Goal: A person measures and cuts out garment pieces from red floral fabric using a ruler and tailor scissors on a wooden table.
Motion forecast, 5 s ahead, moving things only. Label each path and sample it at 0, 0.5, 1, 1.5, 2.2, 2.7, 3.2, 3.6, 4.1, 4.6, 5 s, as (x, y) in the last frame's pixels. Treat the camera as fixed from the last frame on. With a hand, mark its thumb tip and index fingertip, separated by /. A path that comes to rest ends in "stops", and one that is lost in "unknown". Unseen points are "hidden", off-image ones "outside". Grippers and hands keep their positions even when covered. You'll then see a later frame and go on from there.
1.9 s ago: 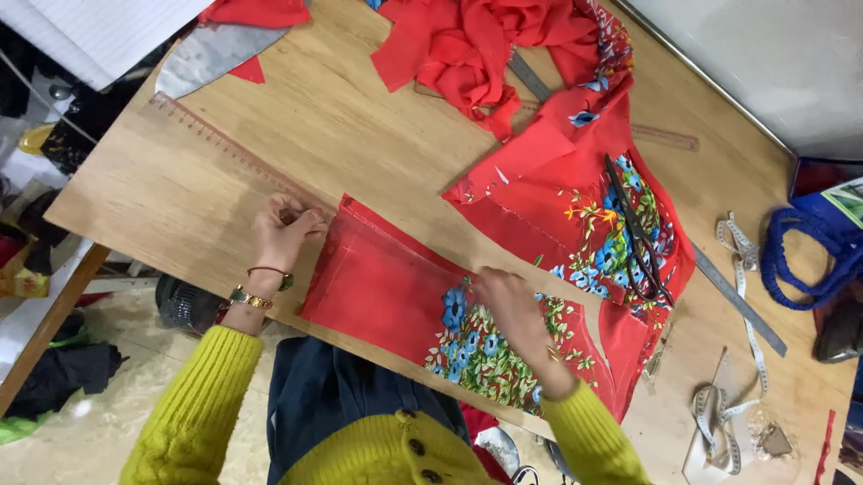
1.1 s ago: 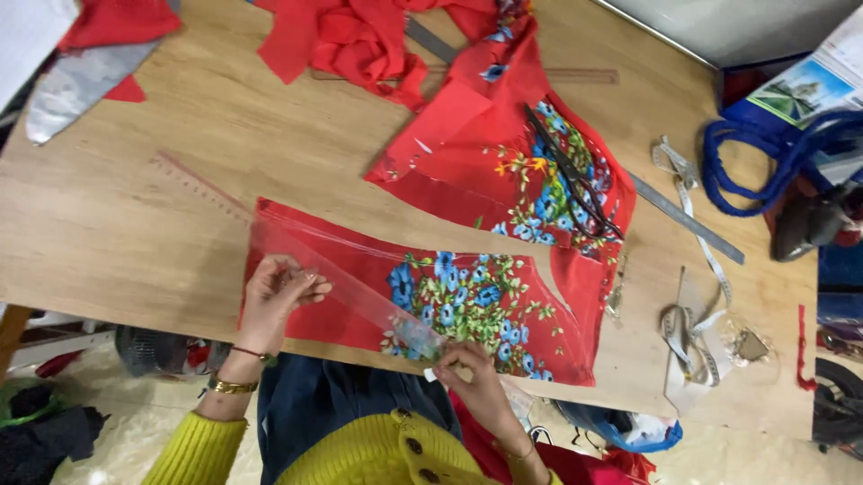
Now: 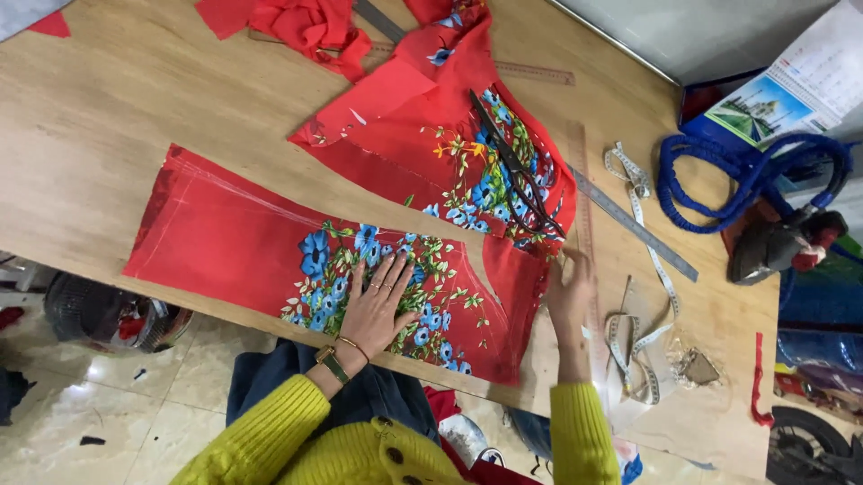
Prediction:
black tailor scissors: (515, 167) (508, 157) (534, 167) (451, 292) (79, 427) (19, 396) (52, 413) (58, 392) (13, 340) outside outside
left hand: (422, 311)/(415, 265) (355, 343)/(328, 298) (263, 362)/(214, 332) (90, 285)/(70, 252) (53, 281)/(62, 258) (85, 262)/(90, 251) (66, 237)/(76, 223) (89, 227)/(116, 201) (77, 216)/(103, 196) (69, 212)/(90, 204) (72, 215)/(86, 213)
right hand: (554, 261)/(563, 249) (529, 212)/(544, 188) (541, 220)/(565, 198) (434, 331)/(431, 317) (91, 472)/(94, 463) (4, 431)/(52, 392) (76, 439)/(82, 406) (87, 416)/(90, 379) (17, 361)/(44, 333) outside outside

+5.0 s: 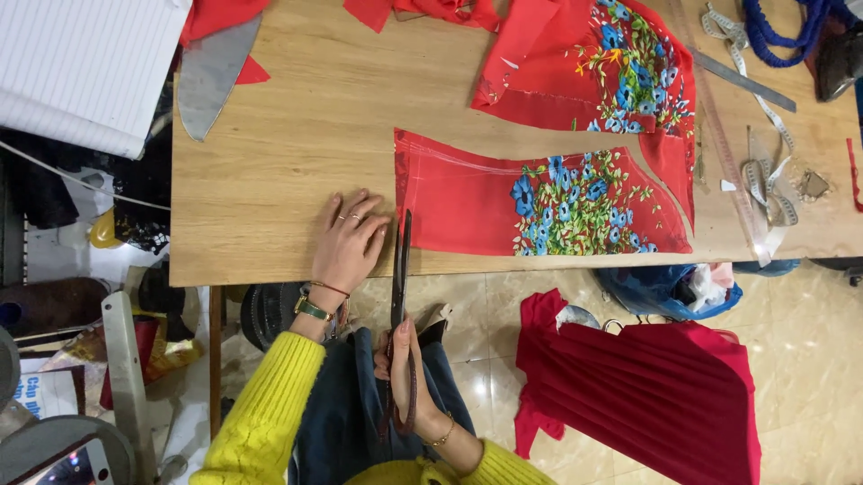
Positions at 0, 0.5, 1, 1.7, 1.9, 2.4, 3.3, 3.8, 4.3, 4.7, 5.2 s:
black tailor scissors: (398, 313) (395, 315) (401, 312) (403, 282) (403, 277) (406, 261) (413, 234) (413, 230) (415, 220) (412, 220) (456, 318)
narrow red fabric strip: hidden hidden hidden hidden hidden hidden hidden hidden (400, 183) (392, 187) (390, 168)
left hand: (383, 228)/(386, 223) (398, 235)/(387, 229) (392, 229)/(391, 230) (394, 227)/(392, 231) (395, 228)/(391, 232) (395, 234)/(392, 229) (394, 236)/(391, 231) (395, 236)/(392, 232) (395, 234)/(391, 231) (389, 231)/(387, 227) (358, 209)/(343, 192)
right hand: (403, 321)/(392, 344) (396, 321)/(388, 343) (407, 320)/(390, 347) (411, 287)/(395, 314) (411, 281)/(396, 313) (417, 267)/(388, 280) (421, 234)/(392, 250) (423, 228)/(394, 249) (426, 218)/(397, 240) (420, 220)/(395, 245) (460, 342)/(443, 332)

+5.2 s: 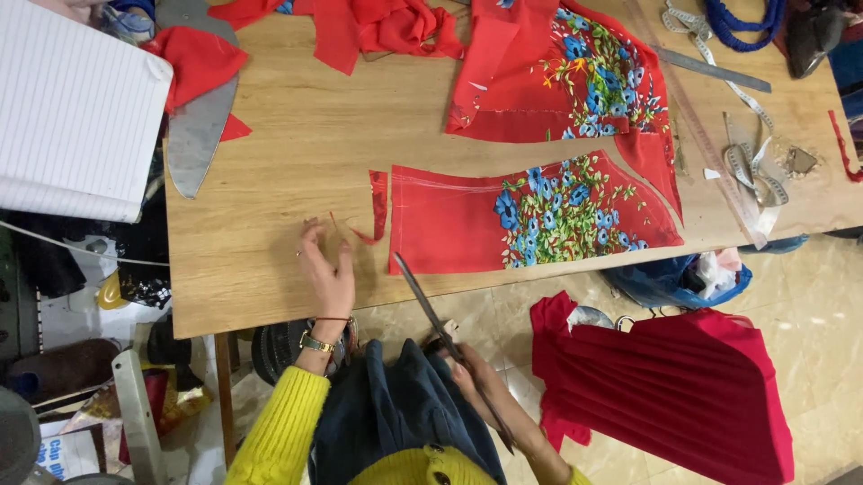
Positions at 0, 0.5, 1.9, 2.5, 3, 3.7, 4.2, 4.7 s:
black tailor scissors: (446, 339) (532, 342) (564, 246) (560, 182) (564, 163) (562, 127) (548, 126) (547, 123)
red floral sleeve piece: (530, 217) (539, 216) (533, 218) (518, 210) (521, 219) (520, 213) (516, 215) (512, 216)
left hand: (343, 244)/(326, 230) (478, 257)/(452, 218) (489, 199)/(444, 173) (489, 188)/(448, 152) (498, 220)/(483, 169) (509, 190)/(465, 166) stops
right hand: (452, 364)/(437, 354) (540, 364)/(516, 355) (579, 261)/(550, 259) (572, 192)/(545, 202) (578, 169)/(554, 181) (579, 133)/(551, 141) (560, 105)/(561, 141) (559, 100)/(540, 138)

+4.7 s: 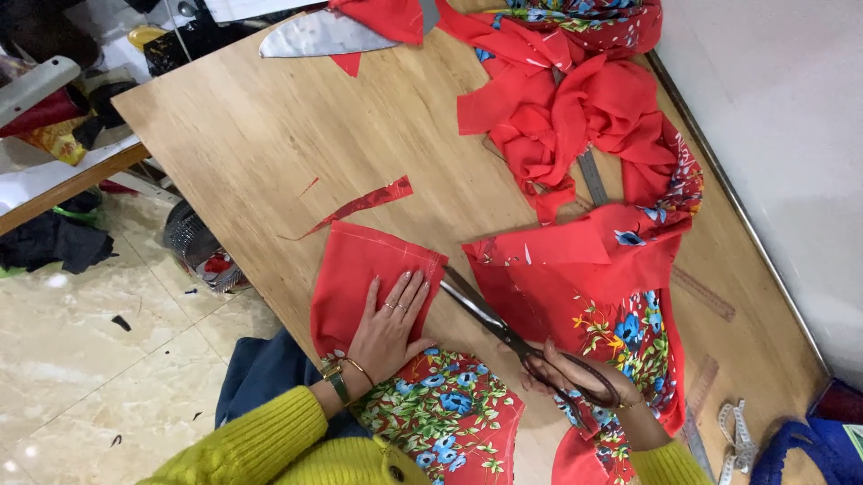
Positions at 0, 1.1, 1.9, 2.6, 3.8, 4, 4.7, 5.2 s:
black tailor scissors: (519, 345) (515, 296) (509, 291) (496, 285) (481, 281) (475, 279) (465, 273) (455, 268)
right hand: (544, 342)/(504, 347) (513, 316)/(503, 290) (510, 313)/(499, 285) (498, 309)/(487, 280) (479, 301)/(473, 280) (473, 297)/(473, 271) (469, 290)/(467, 273) (457, 288)/(457, 276)

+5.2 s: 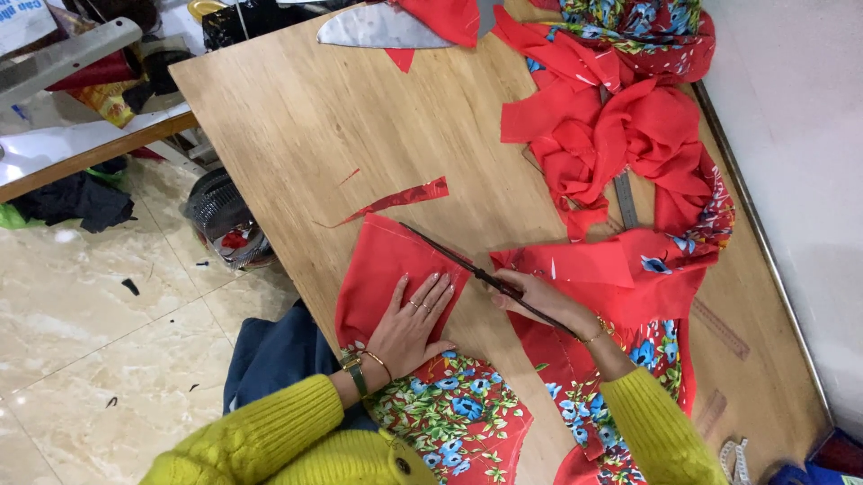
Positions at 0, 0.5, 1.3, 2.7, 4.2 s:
black tailor scissors: (483, 275) (477, 272) (473, 268) (506, 428) outside
red floral sleeve piece: (423, 365) (423, 365) (423, 365) (423, 365) (431, 395)
narrow red fabric strip: (402, 197) (402, 197) (402, 197) (420, 194) hidden
thin red fabric sliver: hidden hidden hidden (424, 231) (378, 163)
left hand: (456, 346)/(455, 287) (456, 346)/(456, 288) (457, 346)/(456, 287) (392, 242)/(412, 209) (467, 416)/(492, 389)
right hand: (485, 295)/(482, 283) (478, 293)/(476, 275) (470, 287)/(472, 270) (505, 459)/(481, 436) outside

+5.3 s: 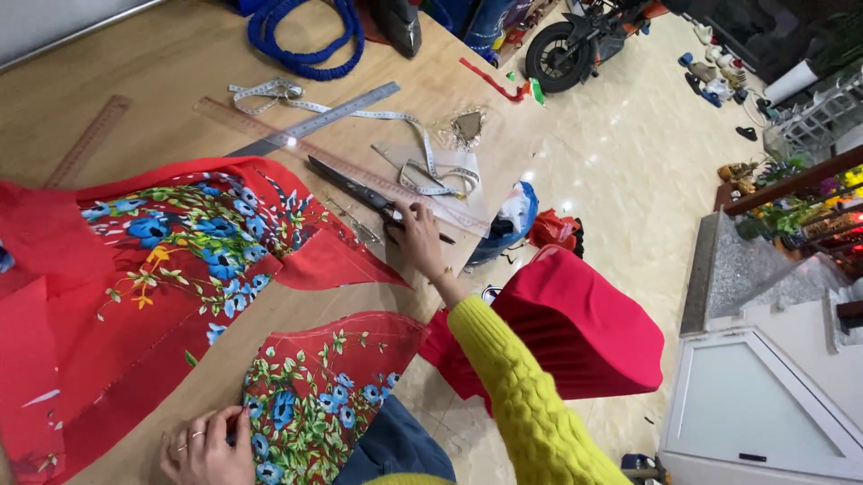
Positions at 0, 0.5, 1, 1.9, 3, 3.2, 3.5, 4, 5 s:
red floral sleeve piece: (294, 418) (292, 427) outside outside outside (259, 476) (267, 454) (275, 427) (76, 470)
left hand: (245, 411)/(234, 418) (245, 410)/(236, 411) (247, 425)/(238, 422) (236, 434)/(219, 438) (239, 436)/(229, 435) (246, 437)/(242, 431) (274, 447)/(257, 431) outside/(129, 472) outside
right hand: (386, 228)/(395, 202) (299, 371)/(294, 346) (279, 388)/(276, 375) (252, 399)/(255, 389) (238, 419)/(248, 406) (256, 456)/(237, 425) (270, 447)/(277, 434) (328, 420)/(333, 409) (322, 412)/(314, 401)

